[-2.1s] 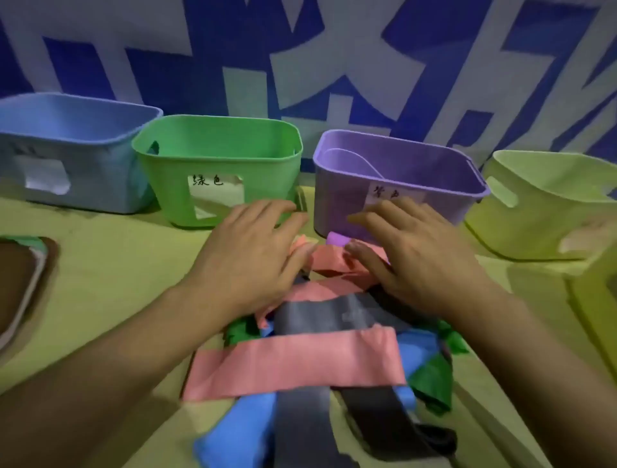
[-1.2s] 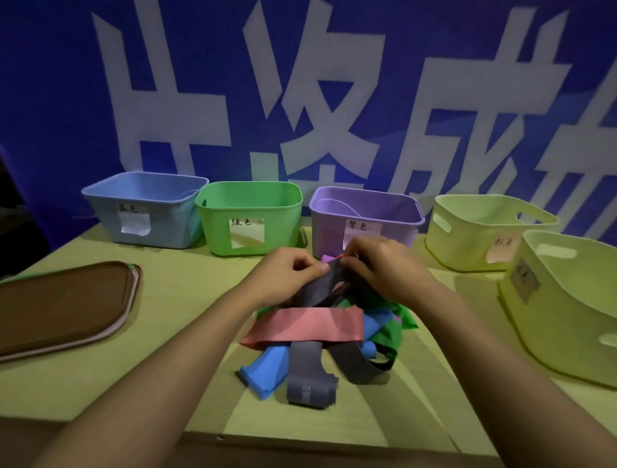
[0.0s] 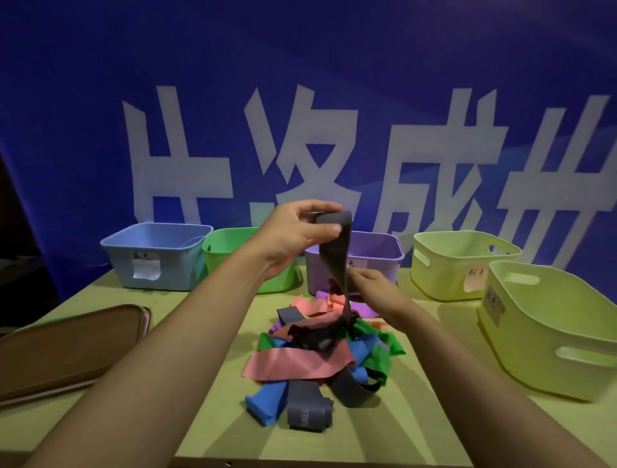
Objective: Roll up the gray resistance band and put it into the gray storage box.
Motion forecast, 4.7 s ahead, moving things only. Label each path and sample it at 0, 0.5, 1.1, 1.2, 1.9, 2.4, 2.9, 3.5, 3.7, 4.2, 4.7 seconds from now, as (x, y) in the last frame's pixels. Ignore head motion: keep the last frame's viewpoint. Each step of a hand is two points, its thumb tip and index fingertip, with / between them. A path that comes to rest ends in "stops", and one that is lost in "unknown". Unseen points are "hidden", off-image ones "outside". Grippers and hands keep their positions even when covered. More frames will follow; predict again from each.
gray resistance band: (337, 259) (323, 276) (326, 293) (340, 300) (323, 298) (323, 293) (320, 301) (317, 299) (316, 283) (316, 326) (317, 336)
left hand: (337, 232)/(342, 211) (343, 213)/(350, 192) (330, 186)/(330, 197) (328, 186)/(329, 200) (324, 203)/(324, 204) (323, 219)/(323, 208) (317, 222)/(319, 225) (310, 229)/(309, 234) (303, 212)/(302, 218) (306, 252)/(307, 255) (316, 272)/(314, 266)
right hand: (345, 267)/(330, 282) (354, 211)/(351, 199) (345, 199)/(342, 203) (343, 197)/(338, 205) (335, 208)/(332, 213) (335, 208)/(327, 214) (327, 231)/(323, 227) (309, 272)/(308, 279) (310, 293)/(308, 299) (315, 316)/(326, 322) (322, 269)/(314, 268)

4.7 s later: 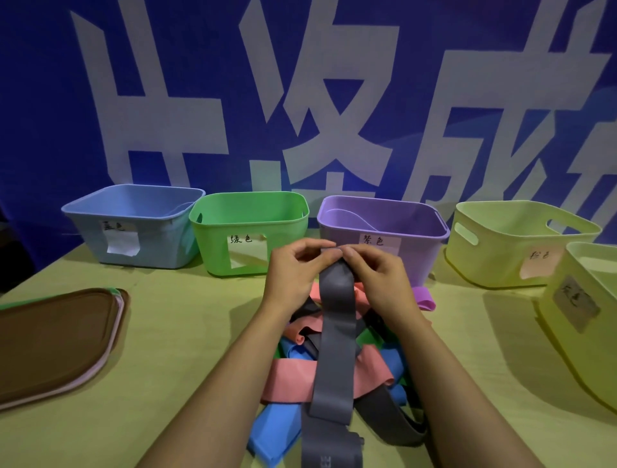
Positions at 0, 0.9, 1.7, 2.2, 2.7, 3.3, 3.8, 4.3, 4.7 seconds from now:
gray resistance band: (337, 338) (336, 340) (333, 335) (332, 331) (340, 323) (334, 315) (344, 312) (340, 299) (343, 296)
left hand: (337, 255)/(334, 247) (335, 268)/(334, 256) (329, 254)/(332, 261) (332, 266)/(331, 255) (337, 276)/(336, 258) (337, 266)/(335, 262) (339, 278)/(335, 261) (336, 250)/(339, 267) (335, 267)/(334, 263)
right hand: (345, 250)/(334, 250) (345, 248)/(345, 280) (345, 260)/(336, 259) (349, 251)/(345, 280) (347, 262)/(344, 265) (343, 261)/(338, 259) (348, 253)/(346, 283) (343, 268)/(339, 262) (345, 260)/(339, 258)

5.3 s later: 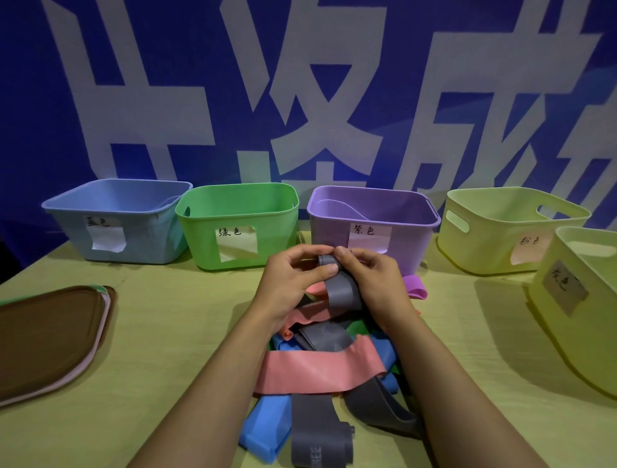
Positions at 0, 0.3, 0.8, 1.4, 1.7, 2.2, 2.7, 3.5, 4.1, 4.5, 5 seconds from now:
gray resistance band: (339, 282) (333, 271) (327, 275) (334, 265) (333, 261) (330, 247) (336, 260) (361, 254) outside (616, 278) (578, 296)
left hand: (336, 271)/(331, 251) (328, 242)/(332, 260) (323, 254)/(325, 266) (332, 272)/(330, 250) (334, 274)/(331, 246) (328, 247)/(331, 245) (324, 253)/(340, 243) (333, 232)/(337, 224) (536, 243)/(514, 223) (570, 260)/(542, 235) (568, 273)/(540, 241)
right hand: (338, 250)/(332, 256) (332, 261)/(331, 249) (326, 263)/(326, 256) (343, 240)/(332, 262) (340, 248)/(335, 261) (330, 256)/(334, 244) (342, 256)/(323, 254) (358, 250)/(361, 239) (596, 204)/(592, 204) (603, 287)/(595, 276) (576, 294)/(560, 271)

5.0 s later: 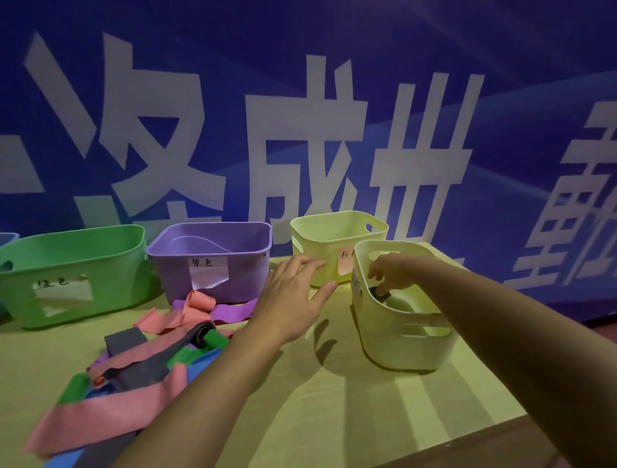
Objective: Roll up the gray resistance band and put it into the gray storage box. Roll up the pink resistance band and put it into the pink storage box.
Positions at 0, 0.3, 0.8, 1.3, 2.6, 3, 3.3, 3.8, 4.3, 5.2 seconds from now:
pink resistance band: (111, 413) (111, 413) (111, 413) (67, 435) (95, 359) (93, 335) outside (12, 456) outside (151, 401)
left hand: (333, 279)/(324, 256) (300, 281)/(293, 255) (111, 343)/(115, 311) (71, 415)/(67, 416) (49, 329)/(51, 330) (88, 349)/(88, 343) outside (48, 262)/(53, 260) (15, 233)/(49, 264) (156, 286)/(160, 283)
right hand: (378, 292)/(371, 275) (333, 243)/(333, 231) (152, 336)/(163, 313) (90, 400)/(117, 389) (174, 336)/(183, 324) (97, 289)/(82, 271) outside/(5, 260) (46, 237)/(85, 271) (49, 222)/(49, 258) (167, 280)/(164, 284)

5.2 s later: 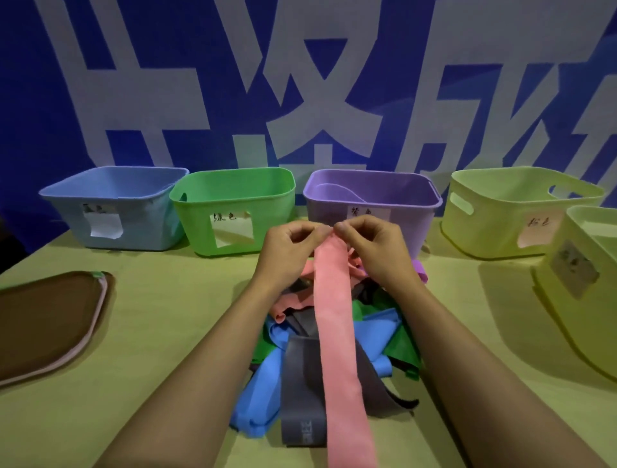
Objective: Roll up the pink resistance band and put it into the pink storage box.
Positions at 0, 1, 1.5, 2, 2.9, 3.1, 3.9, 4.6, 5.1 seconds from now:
pink resistance band: (337, 352) (333, 345) (326, 303) (332, 328) (334, 337) stops
left hand: (325, 232)/(330, 230) (307, 218)/(311, 226) (295, 180)/(299, 210) (312, 204)/(303, 241) (322, 231)/(325, 232) (324, 230)/(327, 229) stops
right hand: (338, 227)/(335, 231) (314, 264)/(331, 276) (330, 335)/(334, 325) (356, 306)/(379, 296) (342, 222)/(328, 242) (346, 217)/(330, 240) (342, 227)/(335, 225) (346, 218)/(334, 238) (340, 233)/(335, 232)

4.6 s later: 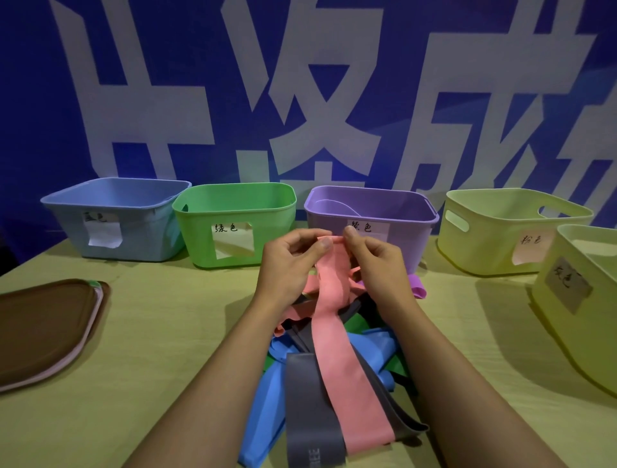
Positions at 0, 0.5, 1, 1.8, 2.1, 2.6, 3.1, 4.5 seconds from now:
pink resistance band: (335, 345) (333, 345) (335, 349) (337, 346) (344, 347) (339, 330) (337, 323) (335, 304)
left hand: (327, 242)/(329, 234) (329, 241)/(329, 237) (332, 249)/(329, 245) (329, 246)/(329, 247) (335, 258)/(332, 249) (328, 242)/(329, 253) (331, 257)/(329, 249) (327, 247)/(330, 255)
right hand: (348, 229)/(335, 248) (341, 243)/(336, 242) (349, 230)/(338, 253) (338, 243)/(334, 251) (340, 236)/(340, 268) (334, 249)/(333, 254) (337, 241)/(335, 266) (336, 252)/(334, 254)

